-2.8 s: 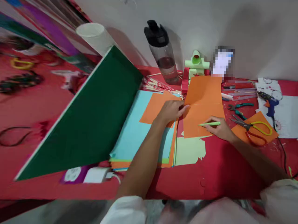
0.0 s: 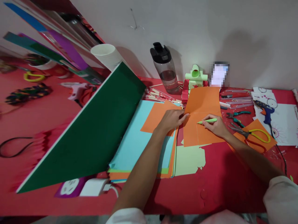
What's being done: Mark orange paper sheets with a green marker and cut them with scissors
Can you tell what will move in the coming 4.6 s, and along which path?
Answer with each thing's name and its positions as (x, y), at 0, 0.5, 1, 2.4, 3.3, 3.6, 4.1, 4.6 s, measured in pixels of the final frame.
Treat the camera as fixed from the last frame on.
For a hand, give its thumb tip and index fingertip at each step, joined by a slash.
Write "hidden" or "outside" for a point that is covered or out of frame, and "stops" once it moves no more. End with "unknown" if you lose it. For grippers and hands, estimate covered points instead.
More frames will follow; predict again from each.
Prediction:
green marker: (208, 121) (207, 121) (207, 117) (206, 113) (206, 115) (206, 115) (211, 114) (236, 113)
left hand: (188, 114)/(183, 117) (188, 114)/(183, 118) (188, 114)/(184, 118) (188, 114)/(184, 117) (188, 114)/(184, 117) (188, 114)/(183, 118) (183, 106)/(182, 106) (194, 117)/(201, 109)
right hand: (201, 122)/(203, 124) (201, 122)/(203, 124) (201, 117)/(202, 119) (201, 114)/(201, 115) (200, 117)/(202, 118) (200, 117)/(202, 118) (205, 113)/(206, 114) (229, 108)/(231, 109)

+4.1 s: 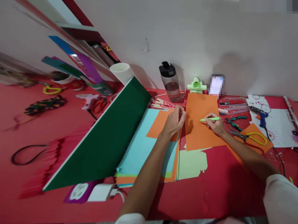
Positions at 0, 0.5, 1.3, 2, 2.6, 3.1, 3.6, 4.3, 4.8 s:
large orange paper sheet: (203, 121) (203, 123) (205, 122) (205, 122) (205, 122) (205, 124) (206, 124) (201, 127) (215, 98)
green marker: (210, 119) (233, 118) (215, 125) (209, 127) (226, 122) (226, 123) (229, 131) stops
left hand: (185, 113)/(184, 113) (195, 122)/(201, 115) (204, 130)/(210, 117) (199, 114)/(202, 114) (183, 114)/(180, 112) (188, 117)/(185, 114) (190, 116)/(192, 112) (176, 108)/(181, 101) (170, 124)/(184, 109)
right hand: (204, 118)/(206, 120) (226, 113)/(228, 114) (211, 125)/(208, 124) (202, 125)/(203, 125) (223, 128)/(224, 132) (224, 132)/(226, 137) (222, 120)/(225, 122) (217, 117)/(217, 117) (237, 100)/(234, 104)

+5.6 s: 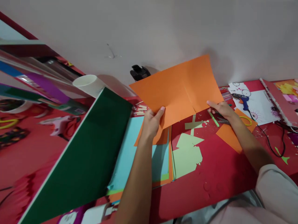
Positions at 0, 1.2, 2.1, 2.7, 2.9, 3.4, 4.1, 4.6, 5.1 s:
large orange paper sheet: (179, 91) (183, 96) (171, 88) (175, 89) (178, 88) (179, 89) (177, 90) stops
scissors with red and yellow handles: (243, 121) (233, 125) (204, 124) (201, 115) (202, 114) (202, 113) stops
left hand: (165, 107)/(165, 106) (166, 108)/(167, 106) (162, 105)/(163, 102) (165, 105)/(166, 104) (167, 106)/(168, 104) (169, 106)/(170, 104) (169, 106)/(170, 104) (169, 106)/(170, 105) (172, 105)/(173, 106)
right hand: (205, 102)/(209, 111) (236, 128)/(230, 123) (199, 126)/(196, 123) (196, 115)/(197, 118) (197, 114)/(197, 118) (197, 113)/(198, 116) (195, 115)/(198, 116) (194, 114)/(195, 114) (198, 112)/(197, 112)

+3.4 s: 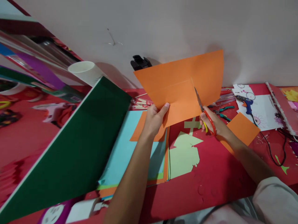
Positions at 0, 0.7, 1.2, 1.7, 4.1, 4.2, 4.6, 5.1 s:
large orange paper sheet: (183, 86) (183, 88) (183, 89) (183, 89) (185, 97) stops
scissors with red and yellow handles: (204, 114) (204, 114) (204, 114) (205, 113) (210, 110) stops
left hand: (170, 103)/(171, 101) (170, 103)/(171, 101) (170, 103)/(171, 102) (173, 103)/(173, 104) (180, 108)/(171, 117) (180, 109)/(173, 116) stops
right hand: (198, 113)/(199, 116) (196, 115)/(199, 117) (196, 115)/(196, 114) (199, 113)/(199, 112) (204, 109)/(200, 111) unknown

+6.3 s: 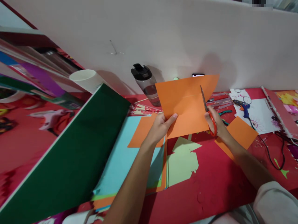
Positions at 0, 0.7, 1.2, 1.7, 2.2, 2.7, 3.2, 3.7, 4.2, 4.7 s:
large orange paper sheet: (186, 104) (164, 92) (188, 112) (189, 122) (190, 132) (178, 126) (180, 125) (176, 121) (176, 123) (184, 117)
scissors with red and yellow handles: (208, 114) (213, 111) (215, 111) (212, 116) (210, 121) (206, 115) (207, 115) (209, 116) (205, 118) (210, 113)
left hand: (180, 116)/(172, 121) (165, 110)/(166, 108) (185, 118)/(184, 120) (163, 118)/(176, 116) (183, 123)/(182, 106) (171, 120)/(174, 108) (173, 122)/(176, 121) (168, 117)/(170, 111) (170, 120)/(170, 122) (172, 114)/(173, 109)
right hand: (203, 113)/(203, 116) (208, 108)/(206, 108) (205, 113)/(202, 104) unknown

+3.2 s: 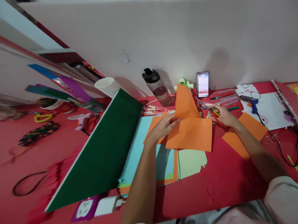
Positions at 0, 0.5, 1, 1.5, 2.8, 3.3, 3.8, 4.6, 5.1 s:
large orange paper sheet: (187, 123) (183, 118) (184, 120) (191, 115) (192, 113) (193, 113) (191, 104) (179, 95) (182, 94)
scissors with red and yellow handles: (213, 112) (215, 112) (211, 115) (216, 110) (220, 104) (226, 101) (230, 97) (215, 112) (206, 121)
left hand: (181, 120)/(183, 118) (176, 115)/(178, 110) (178, 118)/(178, 120) (180, 112)/(180, 108) (190, 124)/(189, 123) (191, 132)/(193, 126) (188, 118)/(188, 113) (185, 109)/(184, 105) (186, 109)/(184, 103)
right hand: (208, 119)/(208, 111) (207, 116)/(209, 108) (205, 120)/(206, 112) (208, 114)/(212, 106) (212, 108)/(216, 101) (215, 105)/(221, 98) (226, 96)/(224, 95) unknown

